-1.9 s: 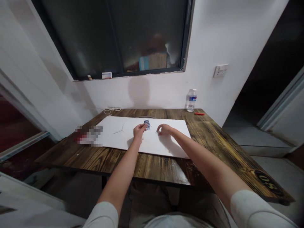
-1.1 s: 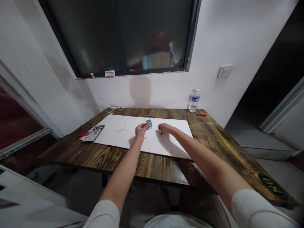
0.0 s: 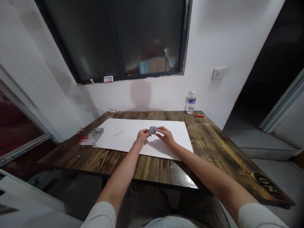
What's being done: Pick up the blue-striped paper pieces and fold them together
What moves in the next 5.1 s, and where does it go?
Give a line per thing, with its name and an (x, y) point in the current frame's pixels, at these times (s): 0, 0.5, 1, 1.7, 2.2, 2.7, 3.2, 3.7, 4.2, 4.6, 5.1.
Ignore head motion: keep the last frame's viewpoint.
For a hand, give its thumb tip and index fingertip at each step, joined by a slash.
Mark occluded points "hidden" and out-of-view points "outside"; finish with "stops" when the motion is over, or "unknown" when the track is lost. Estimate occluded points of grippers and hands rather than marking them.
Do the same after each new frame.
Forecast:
bunch of blue-striped paper pieces: (153, 130) (156, 132) (160, 130) (160, 130) (160, 130) (160, 130) (160, 130) (160, 130) (158, 131) stops
blue-striped paper piece: hidden hidden (148, 130) (150, 133) hidden hidden hidden (148, 128) (155, 132) hidden hidden
left hand: (153, 131)/(151, 131) (156, 134)/(154, 134) (146, 133)/(147, 128) (149, 135)/(150, 136) (149, 134)/(150, 133) (150, 134)/(150, 135) (149, 134)/(149, 135) (147, 133)/(150, 129) (156, 134)/(158, 130) stops
right hand: (156, 134)/(153, 130) (156, 134)/(156, 131) (160, 131)/(160, 130) (159, 131)/(160, 131) (160, 131)/(160, 131) (159, 131)/(160, 131) (159, 131)/(160, 131) (159, 131)/(160, 131) (158, 133)/(159, 132) stops

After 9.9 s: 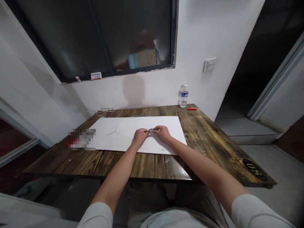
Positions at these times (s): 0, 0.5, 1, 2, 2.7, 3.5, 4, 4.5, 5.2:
bunch of blue-striped paper pieces: (151, 131) (152, 132) (152, 132) (151, 133) (152, 132) (156, 131) (154, 132) (161, 129) (162, 126)
left hand: (149, 132)/(150, 132) (150, 133)/(151, 133) (151, 133)/(151, 133) (144, 130)/(144, 128) (152, 136)/(154, 135) (160, 146)/(165, 140) (151, 139)/(150, 132) (162, 132)/(164, 130) (166, 128)/(166, 127)
right hand: (152, 132)/(152, 130) (153, 132)/(151, 131) (152, 132)/(151, 130) (153, 130)/(150, 128) (161, 136)/(159, 128) (158, 127)/(154, 126) (163, 142)/(157, 136) (166, 152)/(157, 142) (169, 136)/(165, 133)

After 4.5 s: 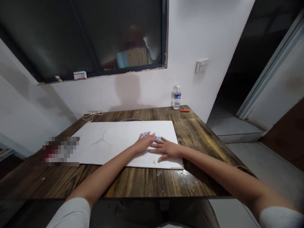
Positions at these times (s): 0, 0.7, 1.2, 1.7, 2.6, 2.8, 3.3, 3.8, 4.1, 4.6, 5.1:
left hand: (154, 140)/(157, 137) (158, 135)/(159, 133) (154, 135)/(152, 139) (152, 138)/(152, 141) (149, 133)/(152, 134) (146, 145)/(149, 143) (151, 133)/(154, 130) (147, 157)/(149, 147) (149, 143)/(149, 135) (154, 153)/(156, 141) (148, 137)/(145, 130)
right hand: (159, 163)/(149, 152) (162, 144)/(158, 140) (161, 146)/(156, 143) (158, 144)/(153, 136) (157, 141)/(152, 136) (160, 144)/(154, 138) (156, 154)/(147, 141) (158, 146)/(152, 139) (159, 155)/(150, 147) (158, 141)/(153, 137) (158, 154)/(149, 146)

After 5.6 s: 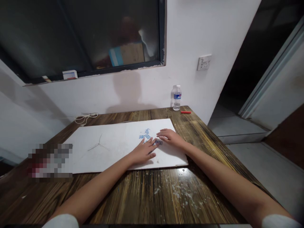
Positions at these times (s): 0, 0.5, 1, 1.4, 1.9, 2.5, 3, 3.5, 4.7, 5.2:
bunch of blue-striped paper pieces: (149, 137) (145, 144) (149, 145) (147, 144) (151, 144) (157, 140) (152, 140) (155, 141) (153, 141) (151, 142)
left hand: (157, 156)/(159, 144) (142, 152)/(141, 141) (157, 140)/(159, 134) (153, 172)/(156, 153) (147, 143)/(147, 135) (155, 159)/(157, 151) (151, 145)/(151, 137) (153, 161)/(156, 147) (156, 159)/(160, 146) (141, 148)/(140, 139)
right hand: (158, 139)/(155, 139) (158, 159)/(150, 150) (160, 137)/(155, 133) (161, 142)/(156, 139) (157, 152)/(154, 134) (166, 143)/(160, 140) (160, 158)/(151, 142) (159, 148)/(156, 135) (160, 144)/(154, 142) (166, 145)/(161, 139)

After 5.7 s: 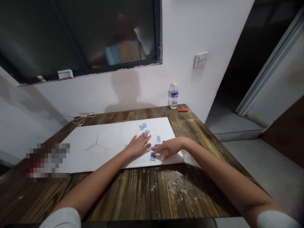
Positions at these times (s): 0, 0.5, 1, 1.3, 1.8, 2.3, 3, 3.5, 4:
left hand: (151, 144)/(151, 136) (148, 160)/(152, 147) (138, 140)/(139, 134) (140, 139)/(139, 132) (149, 134)/(149, 128) (153, 135)/(155, 129) (144, 171)/(151, 155) (136, 151)/(140, 143) (130, 152)/(133, 149)
right hand: (162, 162)/(151, 155) (162, 146)/(156, 139) (161, 157)/(155, 154) (160, 149)/(152, 142) (162, 131)/(160, 130) (164, 129)/(161, 130) (163, 135)/(160, 134) (160, 156)/(151, 136) (151, 155)/(143, 145)

